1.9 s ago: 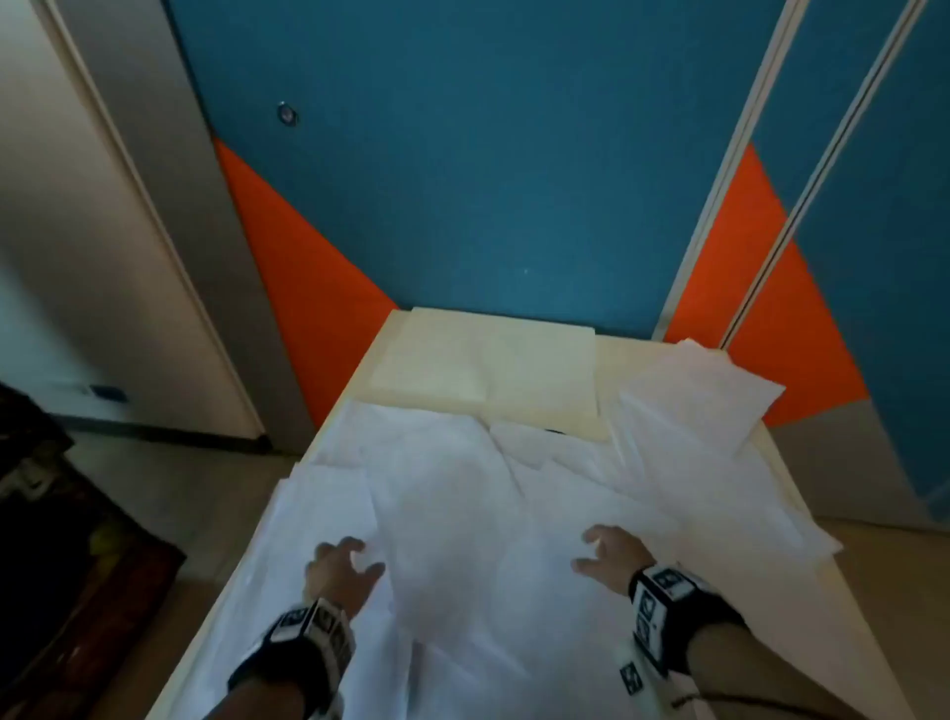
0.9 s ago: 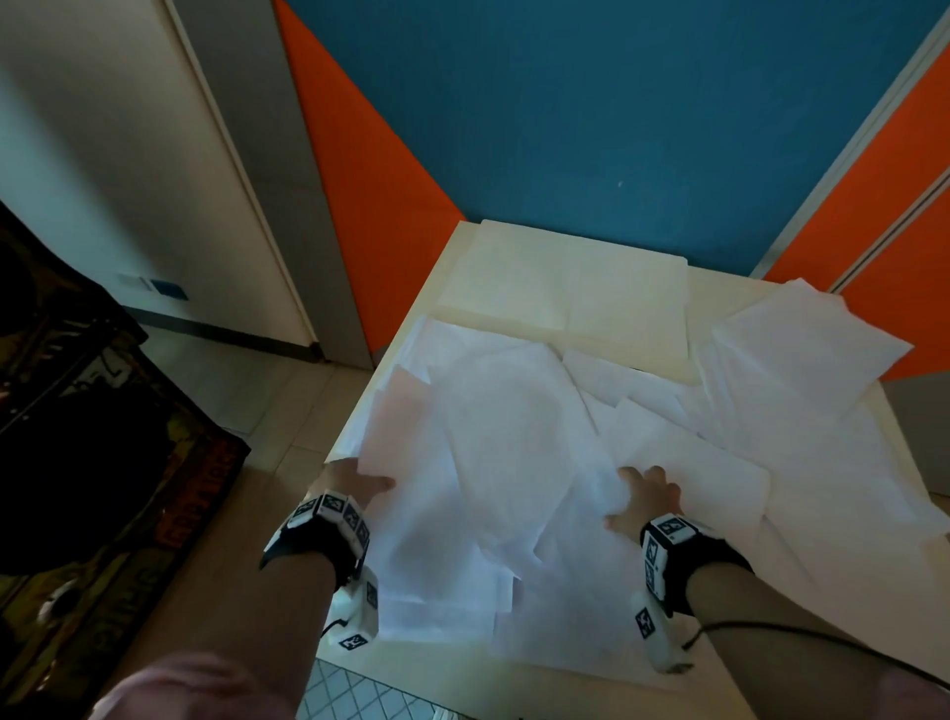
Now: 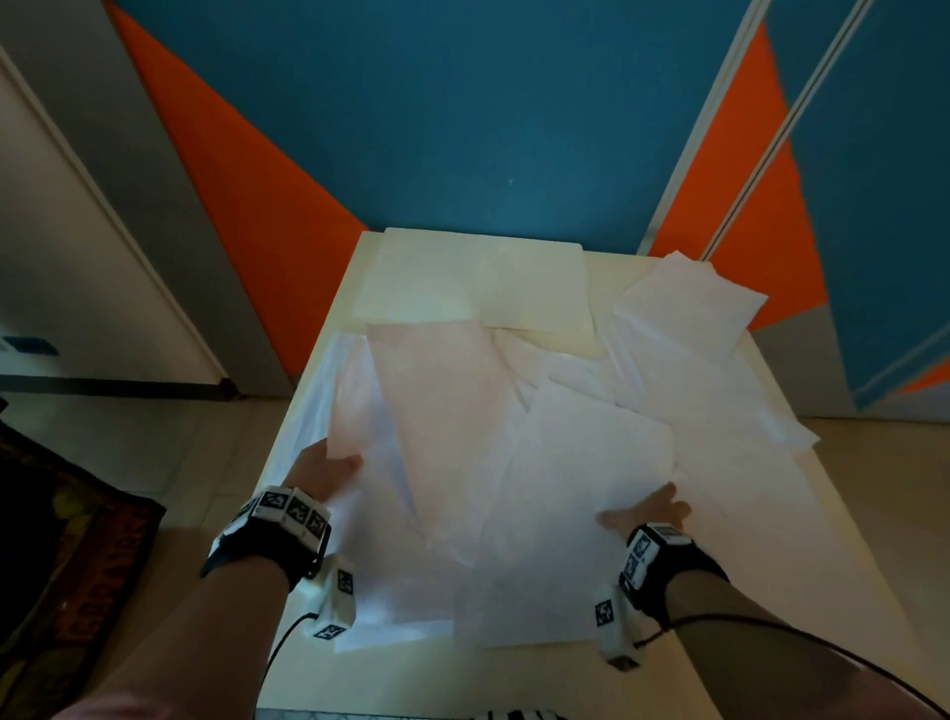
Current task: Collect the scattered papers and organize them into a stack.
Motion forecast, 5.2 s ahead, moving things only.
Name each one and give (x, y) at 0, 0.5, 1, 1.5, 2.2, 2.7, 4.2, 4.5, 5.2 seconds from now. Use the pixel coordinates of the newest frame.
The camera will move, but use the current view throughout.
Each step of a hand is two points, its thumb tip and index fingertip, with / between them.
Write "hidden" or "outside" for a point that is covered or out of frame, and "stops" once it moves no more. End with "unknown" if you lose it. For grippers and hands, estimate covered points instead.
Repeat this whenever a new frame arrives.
stack of white papers: (482, 482) (481, 486) (478, 480) (471, 472) (470, 425) (484, 400) (586, 423) (593, 426) (611, 440)
curled white paper sheets: (315, 408) (315, 408) (315, 408) (315, 408) (315, 408) (315, 408) (394, 417) (395, 409) (456, 468)
left hand: (356, 460)/(346, 451) (364, 477)/(351, 469) (383, 446)/(369, 457) (392, 477)/(374, 468) (426, 431)/(413, 422) (430, 437)/(440, 429) (345, 454)/(319, 455) (351, 447)/(337, 447) (407, 509)/(406, 515)
right hand: (597, 521)/(670, 493) (596, 533)/(640, 525) (564, 510)/(590, 483) (551, 481)/(581, 459) (530, 448)/(529, 418) (557, 416)/(550, 408) (627, 438)/(634, 436) (633, 438)/(642, 440) (651, 451)/(660, 452)

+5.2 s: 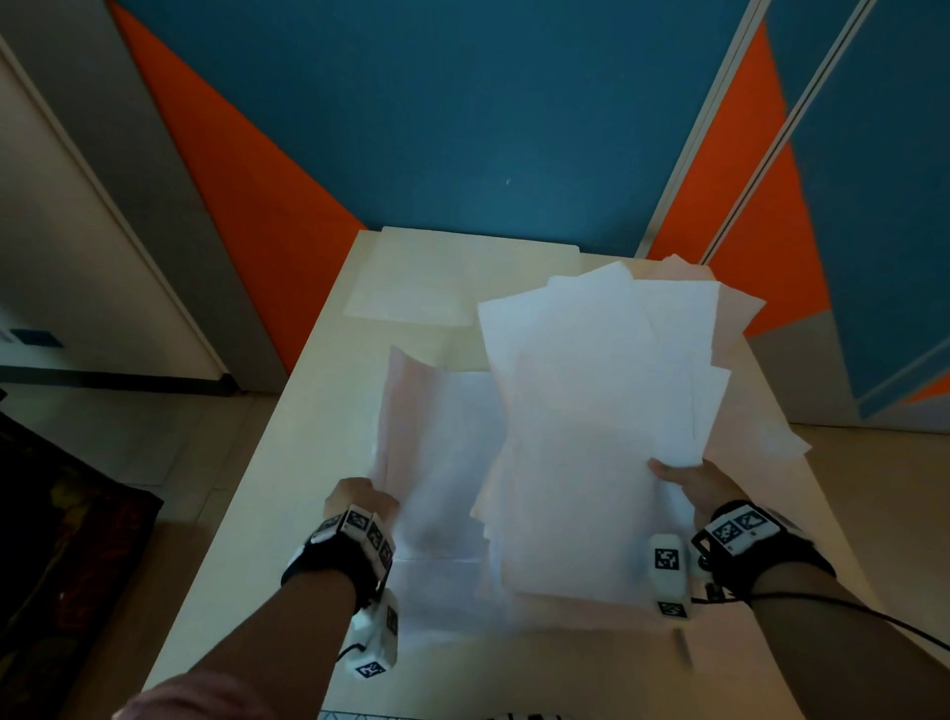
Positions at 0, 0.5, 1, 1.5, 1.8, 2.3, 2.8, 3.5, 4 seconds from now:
stack of white papers: (597, 442) (618, 458) (619, 460) (619, 462) (616, 459) (592, 438) (502, 444) (496, 446) (528, 408)
curled white paper sheets: (438, 468) (461, 478) (475, 474) (469, 467) (397, 431) (481, 423) hidden hidden hidden
left hand: (388, 508)/(388, 514) (422, 507)/(386, 498) (421, 500)/(408, 497) (410, 489)/(389, 486) (332, 449)/(299, 442) (428, 439)/(409, 434) (467, 444)/(457, 440) (436, 433)/(418, 426) (482, 399)/(456, 400)
right hand: (635, 455)/(646, 456) (659, 462)/(673, 470) unknown

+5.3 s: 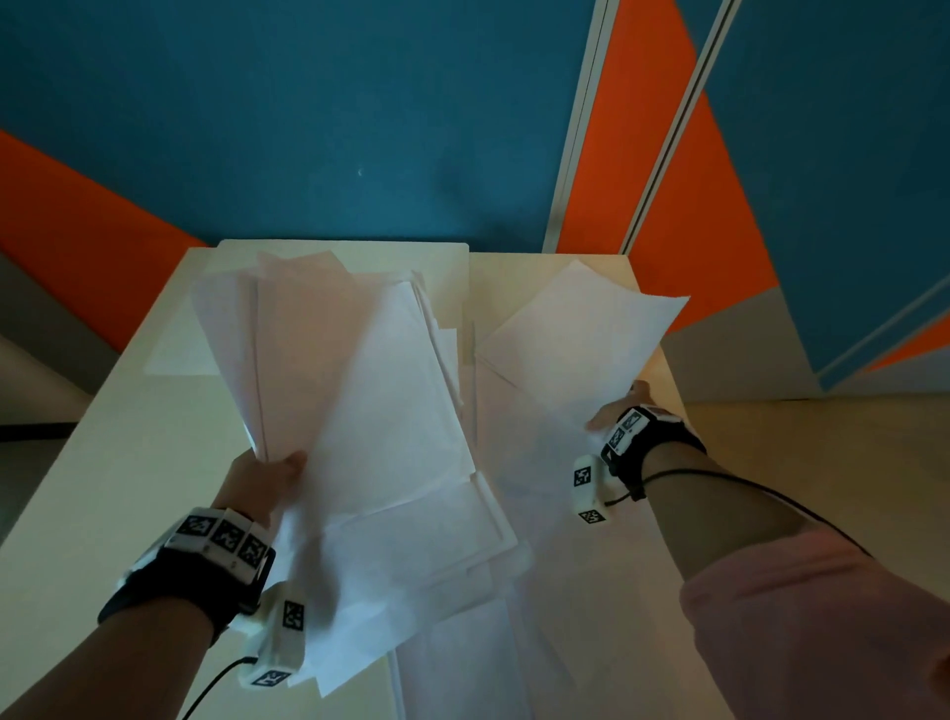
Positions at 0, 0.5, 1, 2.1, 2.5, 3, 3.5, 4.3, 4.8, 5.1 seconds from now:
stack of white papers: (371, 453) (355, 466) (341, 485) (313, 477) (302, 490) (345, 509) (345, 509) (362, 490) (324, 504) (316, 506)
fanned white paper sheets: (561, 379) (551, 383) (511, 381) (127, 244) (69, 633) (8, 677) outside hidden hidden hidden
white paper sheets: hidden hidden (548, 642) (548, 642) (548, 642) (548, 642) (548, 642) (548, 642) (529, 515) (518, 514)
left hand: (300, 456)/(283, 454) (280, 475)/(263, 475) (253, 492)/(239, 489) (235, 487)/(220, 481) (264, 474)/(260, 464) (227, 456)/(250, 476) (219, 452)/(252, 476) (279, 499)/(262, 498) (248, 513)/(227, 524) (239, 515)/(225, 524)
right hand: (593, 421)/(627, 396) (632, 408)/(630, 392) (625, 370)/(617, 351) (561, 243)/(552, 227) (514, 395)/(516, 371) (461, 456)/(465, 420) (466, 469)/(461, 430) (485, 450)/(492, 438) (595, 511)/(640, 455) (588, 514)/(628, 459)

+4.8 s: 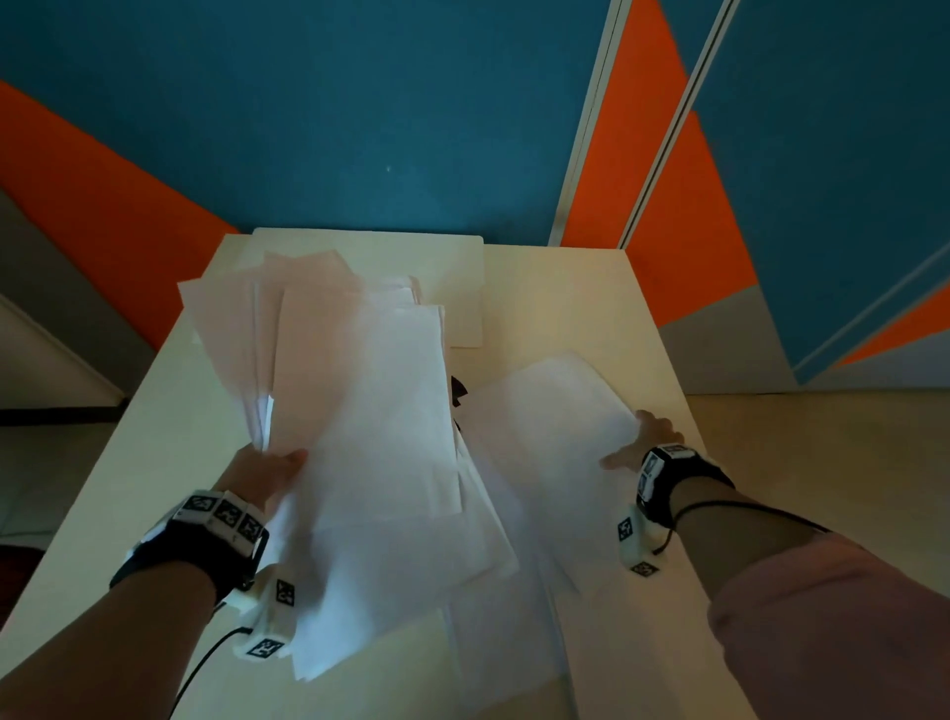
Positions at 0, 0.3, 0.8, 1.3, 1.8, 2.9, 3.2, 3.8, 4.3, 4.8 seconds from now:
stack of white papers: (368, 453) (362, 455) (350, 465) (380, 472) (403, 492) (376, 477) (390, 480) (415, 495) (361, 479) (345, 485)
white paper sheets: (552, 453) (542, 453) (546, 374) (417, 455) (386, 516) hidden hidden hidden hidden hidden
white paper sheets: (638, 646) (638, 646) (638, 646) (638, 646) (638, 646) (604, 429) (529, 417) (407, 510) hidden hidden
white paper sheets: (502, 624) (502, 624) (502, 624) (502, 624) (502, 624) (502, 624) (502, 624) (502, 624) (521, 531) (499, 520)
left hand: (306, 456)/(284, 469) (298, 458)/(283, 469) (281, 472)/(265, 480) (322, 465)/(311, 472) (338, 491)/(326, 483) (313, 475)/(292, 469) (330, 476)/(313, 469) (379, 474)/(366, 470) (289, 486)/(278, 481) (275, 499)/(270, 490)
right hand: (602, 463)/(639, 417) (596, 465)/(629, 422) (616, 362)/(620, 352) (511, 436)/(508, 421) (479, 469)/(477, 461) (674, 440)/(691, 427) (594, 414)/(596, 405) (467, 488)/(484, 448) (542, 527)/(601, 475) (527, 537)/(565, 503)

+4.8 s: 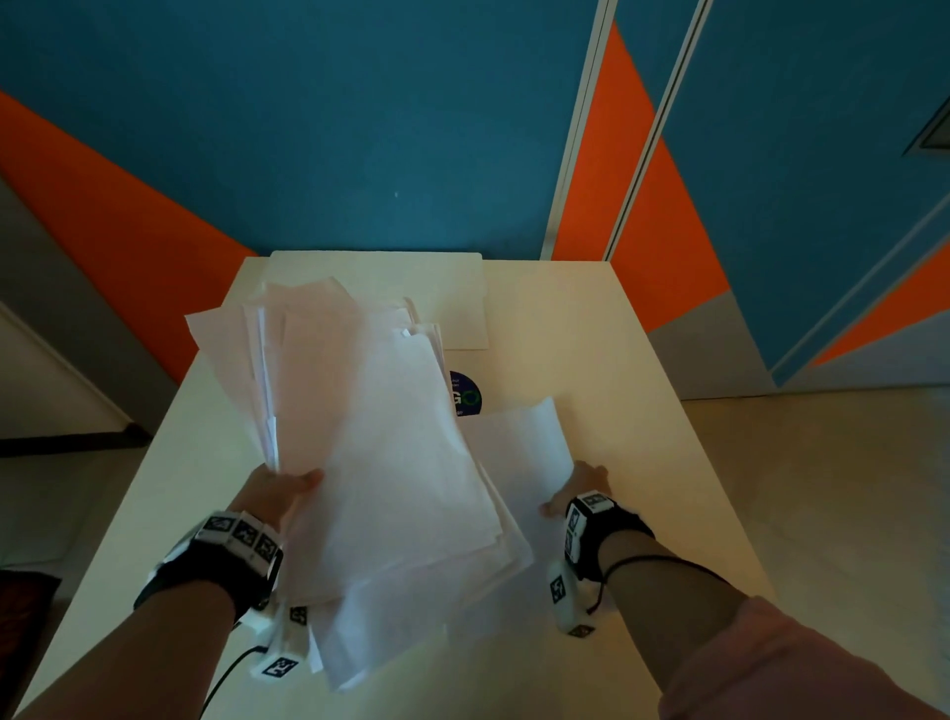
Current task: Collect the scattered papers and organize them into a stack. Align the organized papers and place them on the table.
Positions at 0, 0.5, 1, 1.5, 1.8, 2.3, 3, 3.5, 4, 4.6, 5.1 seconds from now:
stack of white papers: (378, 468) (374, 468) (386, 458) (420, 410) (407, 273) (411, 333) (419, 360) (421, 365) (421, 383) (430, 401) (427, 390)
white paper sheets: (517, 497) (543, 334) (451, 418) hidden hidden hidden hidden hidden hidden hidden hidden
left hand: (319, 479)/(311, 475) (314, 475)/(300, 478) (343, 464)/(332, 451) (378, 425)/(364, 410) (368, 366)/(356, 338) (362, 372)/(359, 331) (341, 344)/(341, 313) (299, 252)/(237, 190) (463, 314)/(452, 222) (386, 323)/(319, 230) (334, 274)/(329, 308)
right hand: (543, 509)/(574, 480) (598, 339)/(599, 324) (508, 396)/(509, 389) (476, 410)/(485, 390) (474, 352)/(488, 332) (455, 365)/(482, 349) (482, 415)/(491, 374) (475, 401)/(486, 374) (474, 406)/(484, 370) (487, 399)/(489, 375) (530, 299)/(523, 344)

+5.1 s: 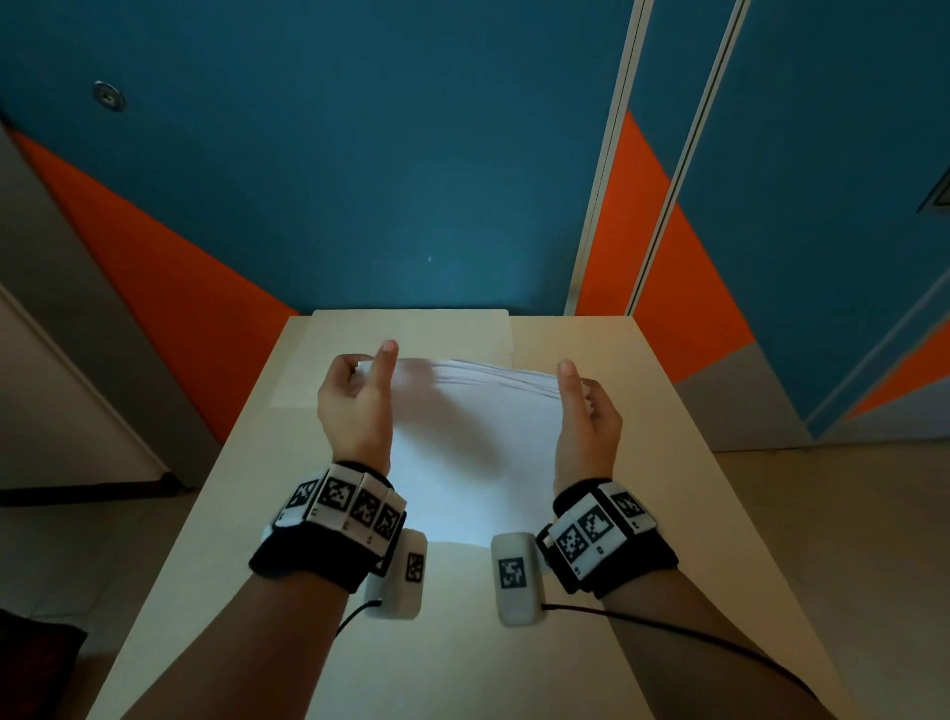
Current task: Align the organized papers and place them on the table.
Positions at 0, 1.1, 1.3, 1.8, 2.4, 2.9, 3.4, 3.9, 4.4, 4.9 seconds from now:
stack of white papers: (472, 450) (482, 466) (486, 456) (483, 462) (444, 412) (490, 480) (479, 450) (483, 475) stops
left hand: (387, 342)/(383, 373) (435, 458)/(424, 411) (437, 442)/(429, 410) (441, 467)/(429, 437) (395, 441)/(412, 437) (392, 488)/(389, 449) (396, 452)/(401, 443) (373, 409)/(369, 410) (389, 407)/(393, 416) (393, 441)/(387, 425)
right hand: (567, 364)/(561, 406) (530, 465)/(535, 423) (535, 452)/(547, 433) (536, 492)/(538, 479) (549, 478)/(550, 475) (584, 465)/(577, 428) (554, 447)/(571, 435) (575, 429)/(581, 420) (577, 420)/(578, 424) (562, 452)/(566, 444)

